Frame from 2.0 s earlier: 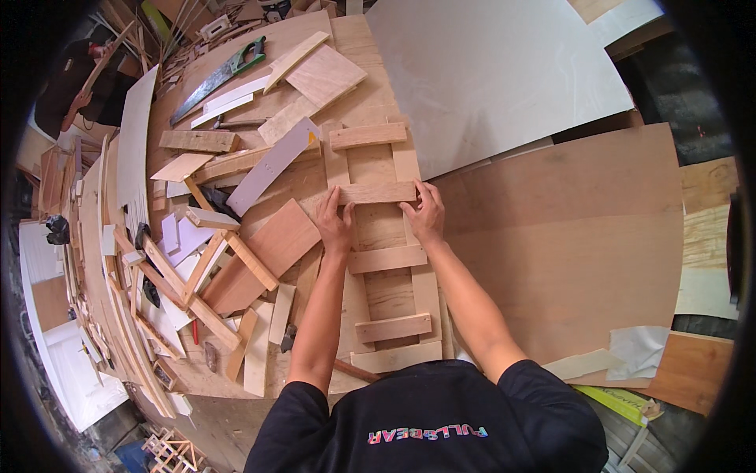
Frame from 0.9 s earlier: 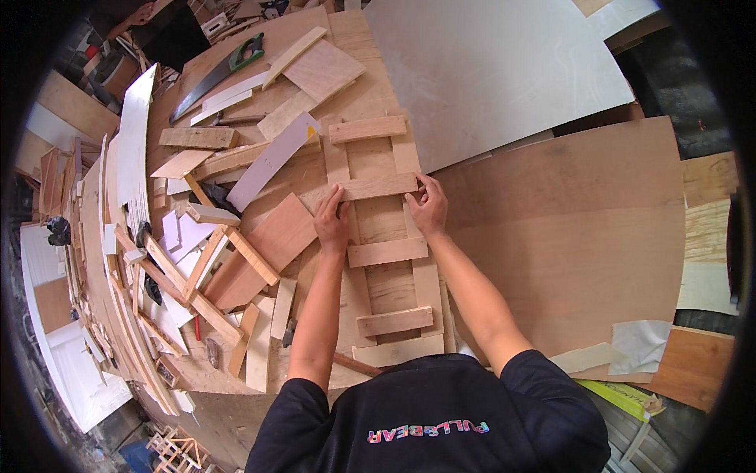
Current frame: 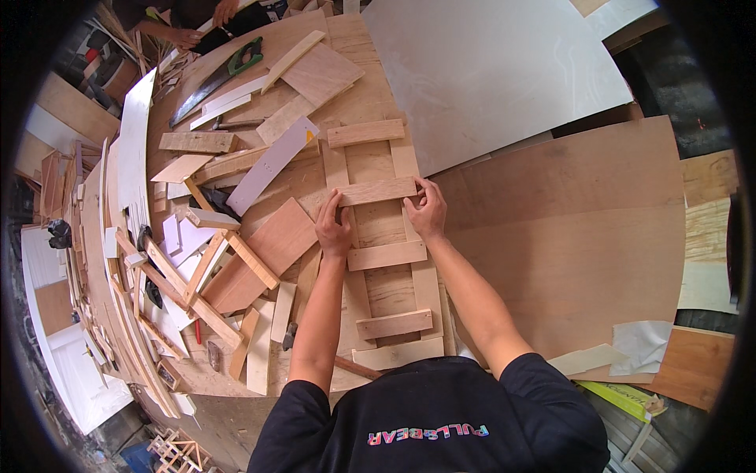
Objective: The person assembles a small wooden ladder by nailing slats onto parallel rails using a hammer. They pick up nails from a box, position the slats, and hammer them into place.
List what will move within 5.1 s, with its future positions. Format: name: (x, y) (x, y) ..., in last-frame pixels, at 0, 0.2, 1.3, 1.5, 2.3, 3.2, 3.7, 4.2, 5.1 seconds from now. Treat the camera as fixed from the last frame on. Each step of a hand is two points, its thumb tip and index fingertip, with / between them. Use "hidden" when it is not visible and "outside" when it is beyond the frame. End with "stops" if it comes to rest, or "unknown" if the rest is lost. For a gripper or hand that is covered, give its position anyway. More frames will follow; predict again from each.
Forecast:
short wooden slat: (377, 190) (376, 191) (377, 220) stops
left hand: (344, 208)/(339, 192) (344, 208)/(336, 190) (353, 313)/(341, 294) (349, 359)/(344, 345) (300, 395)/(298, 387) (193, 387)/(186, 384) stops
right hand: (408, 200)/(416, 177) (408, 200)/(415, 177) (406, 296)/(414, 272) (383, 344)/(381, 327) (321, 361)/(310, 346) (180, 374)/(177, 368) (183, 365)/(181, 359) stops

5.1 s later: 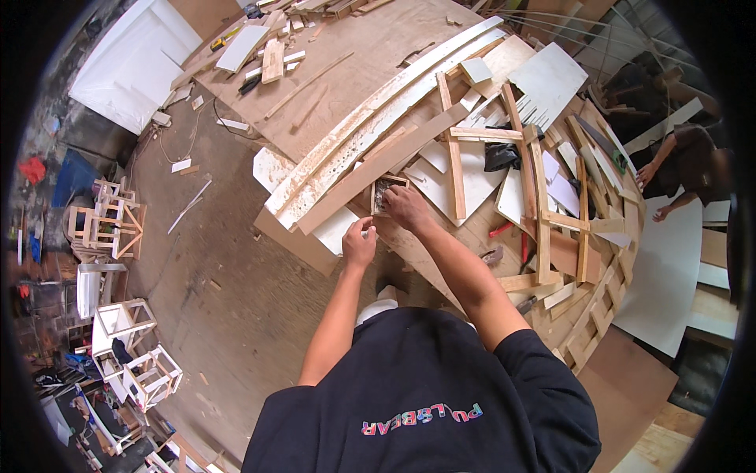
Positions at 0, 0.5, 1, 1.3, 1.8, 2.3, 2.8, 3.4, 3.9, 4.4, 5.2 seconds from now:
small metal nails: hidden hidden hidden hidden hidden (395, 203) (382, 259) (268, 269) (196, 213) (199, 136) (203, 130)
left hand: (373, 227)/(370, 218) (379, 225)/(378, 217) (382, 224)/(381, 216) (376, 222)/(375, 214) (370, 221)/(370, 213) (373, 222)/(373, 215) (378, 264)/(378, 254) (262, 269)/(265, 261) (192, 215)/(197, 210) (196, 134)/(201, 132) (200, 128)/(206, 126)
right hand: (385, 201)/(388, 198) (391, 197)/(393, 187) (396, 194)/(397, 190) (380, 201)/(387, 199) (385, 203)/(388, 199) (393, 200)/(393, 201) (387, 259)/(383, 250) (282, 248)/(281, 244) (210, 174)/(207, 179) (230, 111)/(236, 120) (222, 130)/(224, 136)

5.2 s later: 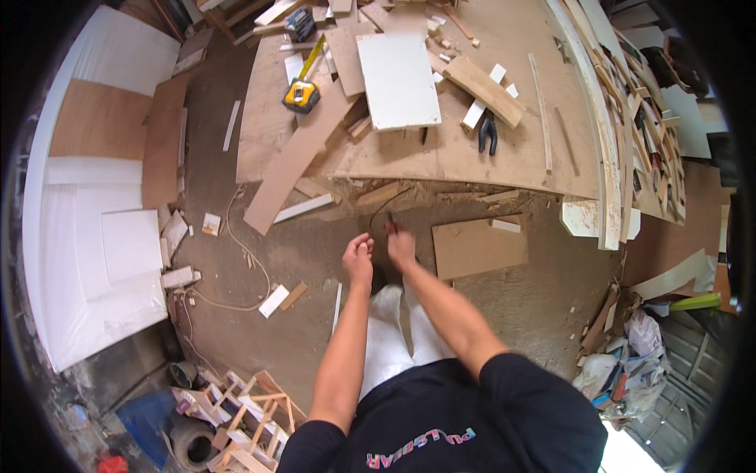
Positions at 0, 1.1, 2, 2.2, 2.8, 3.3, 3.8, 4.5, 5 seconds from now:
small metal nails: (369, 242) (466, 285) (626, 317) (655, 292) (685, 257) (683, 224) (676, 212) (634, 217) (619, 200)
left hand: (360, 244)/(364, 236) (464, 290)/(466, 277) (625, 321)/(630, 318) (656, 293)/(657, 291) (686, 257)/(686, 255) (683, 226)/(680, 225) (678, 215)/(676, 212) (635, 217)/(632, 214) (620, 201)/(616, 198)
right hand: (384, 222)/(384, 227) (481, 291)/(476, 277) (627, 320)/(626, 308) (658, 300)/(655, 288) (685, 260)/(684, 257) (686, 229)/(684, 226) (676, 212)/(675, 209) (638, 195)/(633, 191) (622, 184)/(620, 179)

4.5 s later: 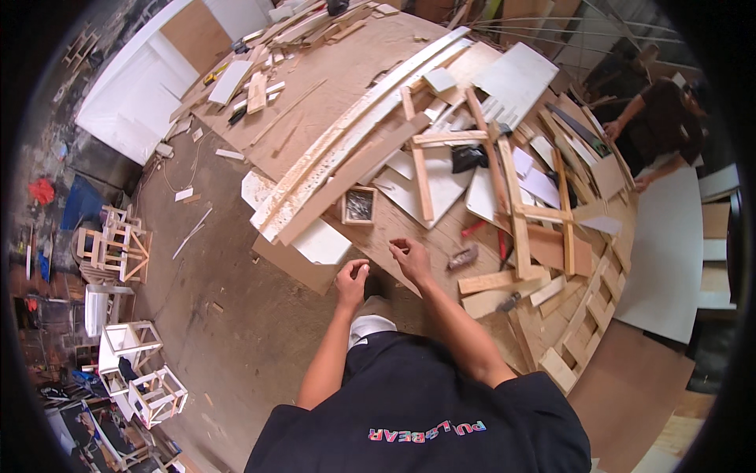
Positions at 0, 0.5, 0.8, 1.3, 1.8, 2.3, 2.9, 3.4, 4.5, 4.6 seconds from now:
small metal nails: (365, 266) (342, 225) (343, 225) (344, 224) (343, 223) (343, 224) (343, 224) (342, 221) (466, 282) (471, 285)
left hand: (365, 266)/(366, 263) (341, 226)/(342, 223) (343, 226)/(344, 223) (342, 224)/(343, 222) (342, 223)/(343, 223) (341, 223)/(343, 223) (341, 223)/(343, 223) (340, 220)/(342, 220) (467, 281)/(468, 279) (471, 284)/(471, 282)
right hand: (393, 247)/(394, 241) (359, 212)/(361, 207) (353, 210)/(358, 208) (357, 208)/(361, 207) (352, 213)/(355, 209) (353, 217)/(355, 208) (353, 220)/(354, 214) (356, 215)/(358, 211) (494, 314)/(510, 309) (494, 317)/(510, 311)

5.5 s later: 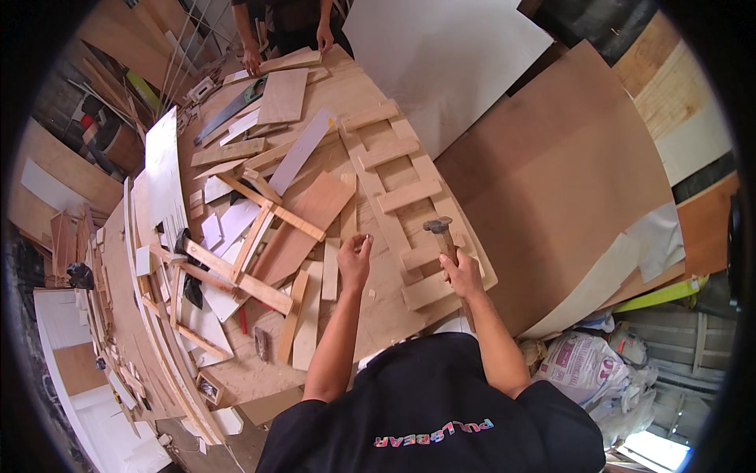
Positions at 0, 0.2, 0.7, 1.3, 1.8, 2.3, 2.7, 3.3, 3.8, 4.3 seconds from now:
hammer with wooden handle: (450, 251) (444, 209) (427, 144) (427, 143) (428, 145) (427, 145) (427, 145) (427, 145) (400, 142) (388, 151)
small metal nails: (367, 238) (368, 189) (362, 168) stops
left hand: (368, 238)/(365, 236) (369, 189)/(367, 188) (362, 166)/(359, 167) (358, 170)/(357, 171) (359, 170)/(357, 170) (363, 165)/(361, 164) stops
right hand: (441, 258)/(445, 264) (438, 219)/(443, 227) (422, 154)/(430, 152) (421, 155)/(428, 156) (422, 156)/(426, 155) (422, 155)/(427, 153) (422, 156)/(427, 154) (422, 156)/(427, 154) (399, 150)/(406, 152) (387, 162)/(393, 159)

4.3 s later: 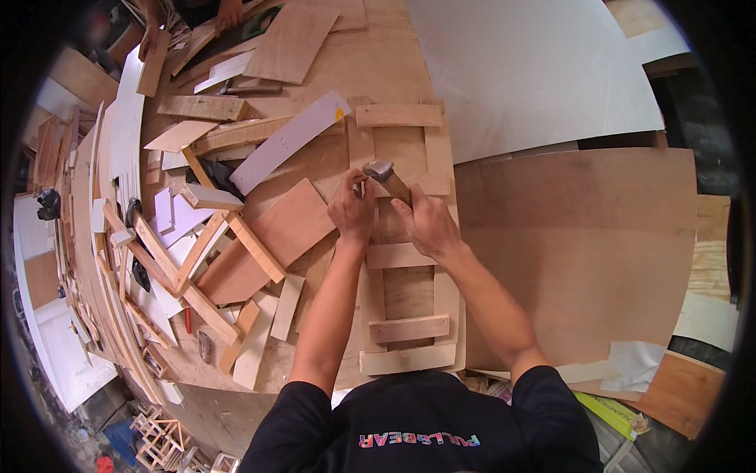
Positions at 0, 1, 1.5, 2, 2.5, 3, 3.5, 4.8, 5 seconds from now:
hammer with wooden handle: (402, 193) (397, 194) (396, 197) (409, 195) (405, 190) (420, 203) (412, 192) (405, 190) (403, 189)
right hand: (395, 201)/(406, 193) (391, 201)/(403, 194) (391, 205)/(403, 197) (403, 203)/(415, 191) (396, 200)/(407, 185) (418, 214)/(414, 190) (409, 197)/(410, 180) (402, 199)/(416, 186) (399, 201)/(413, 188)

